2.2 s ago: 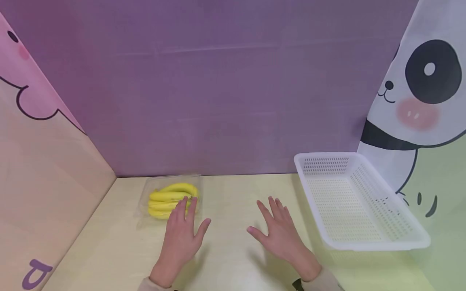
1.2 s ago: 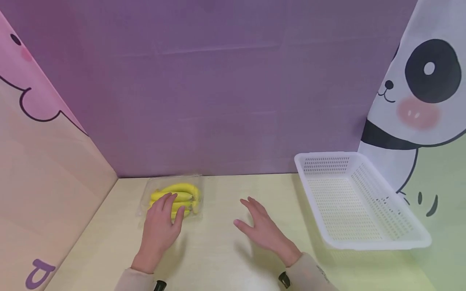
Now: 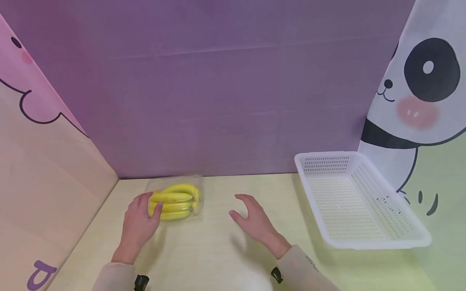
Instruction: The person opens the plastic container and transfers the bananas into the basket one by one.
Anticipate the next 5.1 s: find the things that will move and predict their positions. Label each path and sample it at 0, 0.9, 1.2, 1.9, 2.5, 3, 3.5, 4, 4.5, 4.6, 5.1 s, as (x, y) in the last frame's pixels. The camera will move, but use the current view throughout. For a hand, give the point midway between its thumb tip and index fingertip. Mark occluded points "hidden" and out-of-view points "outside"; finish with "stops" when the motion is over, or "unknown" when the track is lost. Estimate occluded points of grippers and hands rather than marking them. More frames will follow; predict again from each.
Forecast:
clear plastic clamshell container of bananas: (173, 200) (173, 200) (172, 200) (173, 200) (175, 201) (179, 202) (182, 204) (186, 205) (188, 206) (189, 205) (195, 204)
left hand: (153, 197) (147, 201) (147, 202) (148, 204) (150, 204) (153, 206) (156, 208) (159, 209) (161, 209) (162, 209) (167, 207)
right hand: (227, 201) (226, 202) (224, 203) (219, 203) (213, 204) (211, 203) (206, 204) (205, 206) (206, 205) (206, 205) (211, 204)

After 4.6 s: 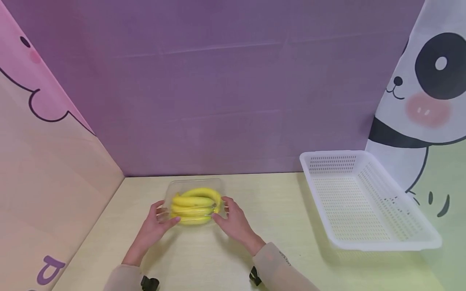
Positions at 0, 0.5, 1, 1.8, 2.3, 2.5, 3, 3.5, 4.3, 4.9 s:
clear plastic clamshell container of bananas: (194, 204) (200, 202) (206, 202) (215, 201) (221, 201) (223, 201) (229, 203) (234, 203) (242, 205) (247, 206)
left hand: (167, 207) (172, 205) (179, 205) (188, 204) (195, 203) (197, 203) (202, 204) (208, 204) (216, 206) (221, 207)
right hand: (211, 204) (216, 202) (222, 201) (231, 201) (237, 201) (239, 201) (245, 202) (251, 202) (259, 205) (264, 207)

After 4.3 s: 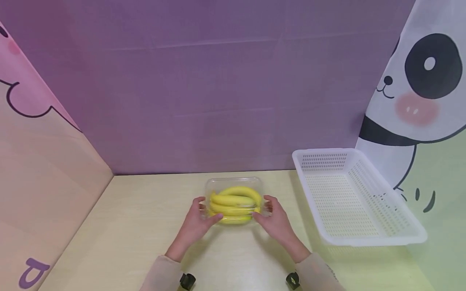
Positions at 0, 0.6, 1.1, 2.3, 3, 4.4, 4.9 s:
clear plastic clamshell container of bananas: (234, 204) (240, 204) (242, 205) (245, 210) (247, 212) (248, 218) (248, 219)
left hand: (208, 205) (213, 206) (216, 207) (218, 213) (219, 216) (220, 222) (220, 224)
right hand: (251, 203) (256, 205) (260, 206) (262, 211) (264, 214) (266, 221) (268, 222)

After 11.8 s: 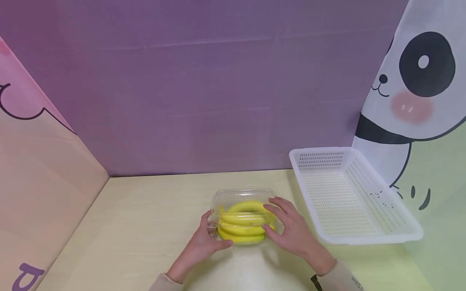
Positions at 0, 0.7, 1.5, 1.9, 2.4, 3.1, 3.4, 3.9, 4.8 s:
right hand: (257, 214) (259, 209) (263, 203) (267, 201) (269, 198) (270, 193) (272, 190) (273, 186) (269, 183)

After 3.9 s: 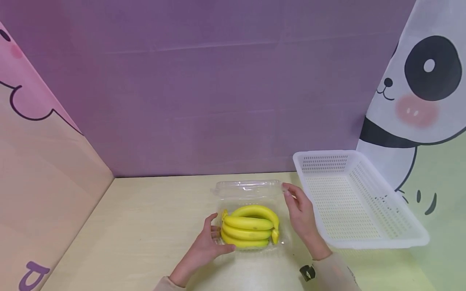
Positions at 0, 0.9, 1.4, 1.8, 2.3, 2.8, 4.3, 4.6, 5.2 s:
right hand: (276, 188) (273, 185) (270, 187) (269, 189) (268, 193) (266, 198) (260, 206) (256, 208) (248, 216)

